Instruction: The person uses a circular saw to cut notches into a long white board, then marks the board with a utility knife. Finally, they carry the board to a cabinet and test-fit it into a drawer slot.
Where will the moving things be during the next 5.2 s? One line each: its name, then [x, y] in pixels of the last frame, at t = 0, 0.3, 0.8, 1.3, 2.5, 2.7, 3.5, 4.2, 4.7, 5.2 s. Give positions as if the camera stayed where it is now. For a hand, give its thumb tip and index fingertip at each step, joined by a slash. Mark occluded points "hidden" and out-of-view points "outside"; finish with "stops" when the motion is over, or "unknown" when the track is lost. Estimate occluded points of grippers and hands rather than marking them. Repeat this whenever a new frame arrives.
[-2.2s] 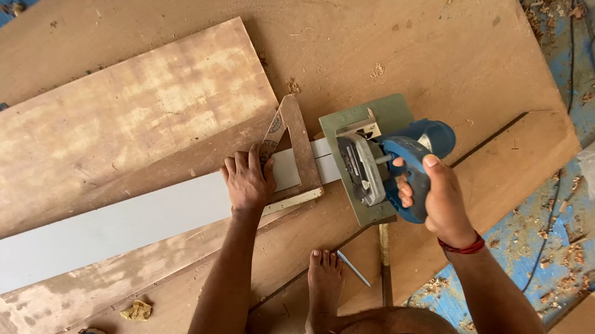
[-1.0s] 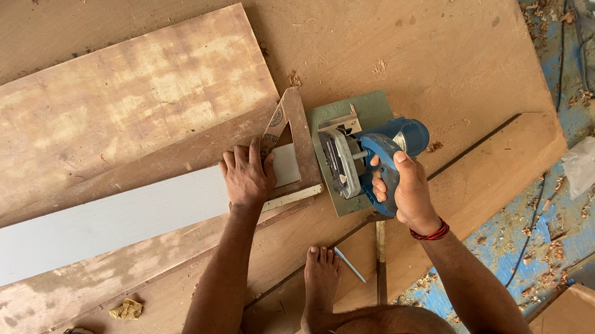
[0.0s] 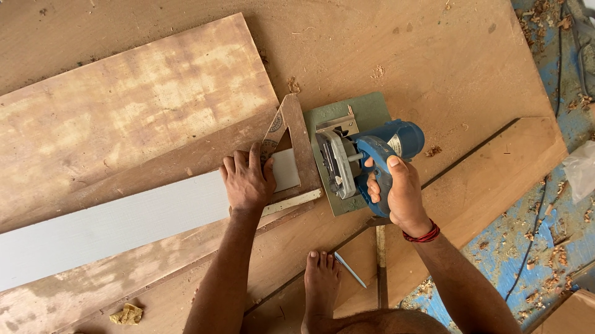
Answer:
blue circular saw with green base plate: [363, 156] [386, 166] [408, 187] [400, 193] [375, 163] [367, 159] [361, 151] [412, 177] [416, 175] [457, 168]
right hand: [394, 155]/[371, 166] [436, 173]/[401, 178] [458, 190]/[425, 191] [444, 200]/[411, 201] [403, 168]/[380, 171] [392, 162]/[372, 168] [384, 161]/[368, 170] [444, 184]/[424, 181] [492, 166]/[455, 172] [528, 182]/[496, 183]

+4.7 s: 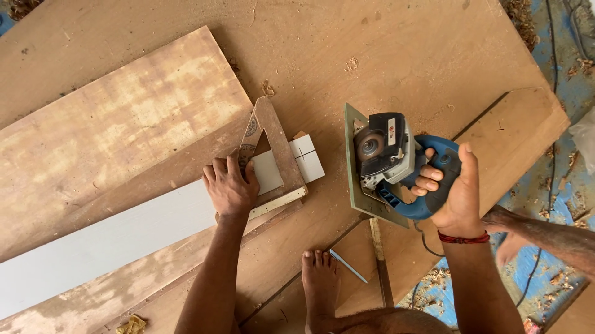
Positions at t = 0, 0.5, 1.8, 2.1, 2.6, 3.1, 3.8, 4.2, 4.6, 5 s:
blue circular saw with green base plate: [395, 162] [440, 151] [446, 155] [443, 155] [435, 156] [380, 148] [332, 136] stops
right hand: [469, 145]/[433, 155] [514, 157]/[480, 162] [515, 175]/[483, 168] [510, 179]/[477, 172] [506, 176]/[469, 169] [437, 148]/[401, 155] [356, 152]/[342, 157] [356, 151]/[345, 161] [351, 150]/[339, 154] [352, 147]/[342, 156]

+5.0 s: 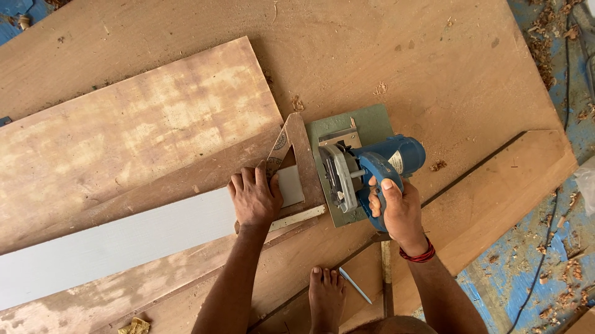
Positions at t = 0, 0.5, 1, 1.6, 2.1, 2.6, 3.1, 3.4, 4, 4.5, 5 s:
blue circular saw with green base plate: [363, 167] [361, 164] [358, 161] [350, 134] [431, 155] [467, 167] [462, 164] [461, 169] [426, 158] [381, 180] [369, 178]
right hand: [387, 180]/[372, 185] [385, 179]/[371, 186] [383, 177]/[369, 184] [375, 144]/[362, 153] [510, 154]/[474, 159] [514, 205]/[499, 196] [513, 208]/[496, 195] [505, 213]/[496, 216] [498, 168]/[446, 168] [410, 188]/[388, 191] [395, 184]/[381, 194]

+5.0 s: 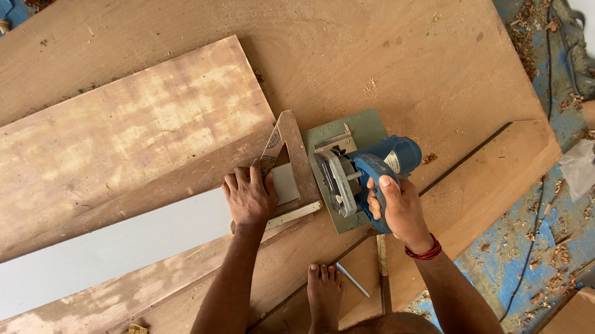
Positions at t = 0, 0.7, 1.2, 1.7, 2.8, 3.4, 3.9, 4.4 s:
blue circular saw with green base plate: [359, 173] [357, 167] [349, 155] [343, 112] [364, 177] [353, 161] [342, 111] [436, 132]
right hand: [384, 178]/[372, 188] [382, 173]/[369, 185] [375, 167]/[361, 176] [370, 121]/[352, 129] [390, 190]/[372, 198] [380, 178]/[363, 187] [370, 122]/[350, 129] [490, 155]/[467, 151]

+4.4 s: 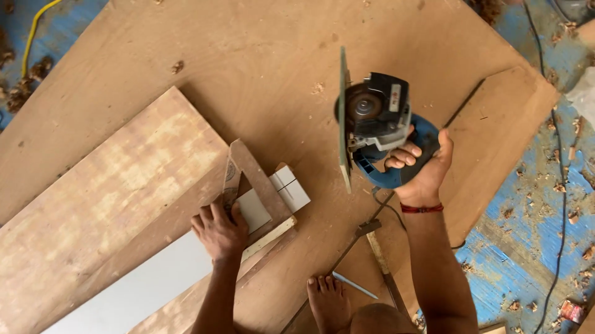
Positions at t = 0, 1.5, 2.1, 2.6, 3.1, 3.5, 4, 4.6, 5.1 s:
blue circular saw with green base plate: [381, 125] [301, 180] [287, 165] [298, 124] [389, 117] [405, 132] [410, 133] stops
right hand: [443, 133]/[415, 137] [321, 193]/[320, 202] [312, 178]/[309, 184] [329, 119]/[312, 124] [441, 148]/[426, 158] [415, 162]/[404, 157] [318, 186]/[313, 184] [300, 178]/[297, 187] [296, 173]/[295, 180]

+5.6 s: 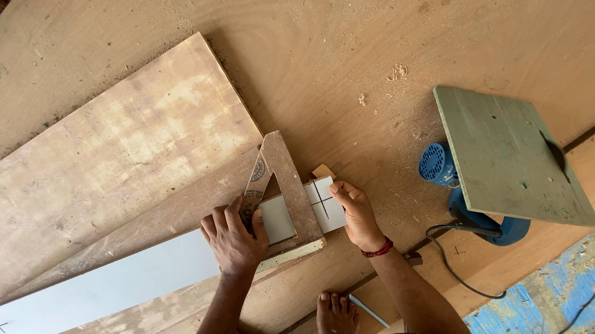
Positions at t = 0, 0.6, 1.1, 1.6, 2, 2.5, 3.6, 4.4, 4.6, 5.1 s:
long white board: [169, 267] [160, 262] [159, 261] [158, 278] [134, 287] [137, 289] [137, 307] stops
wooden triangle square: [281, 206] [279, 206] [286, 275] [290, 301] stops
left hand: [255, 209]/[236, 196] [257, 215]/[235, 198] [271, 294]/[262, 290] outside/[253, 327] [172, 323]/[155, 290] outside outside/[151, 333] outside/[156, 322] outside/[154, 325] outside/[155, 320]
right hand: [335, 187]/[329, 194] [324, 205]/[321, 199] [323, 201]/[322, 191] [328, 229]/[327, 212] [337, 274]/[333, 251] [319, 316]/[310, 291] [308, 281]/[284, 270] [307, 278]/[286, 266] stops

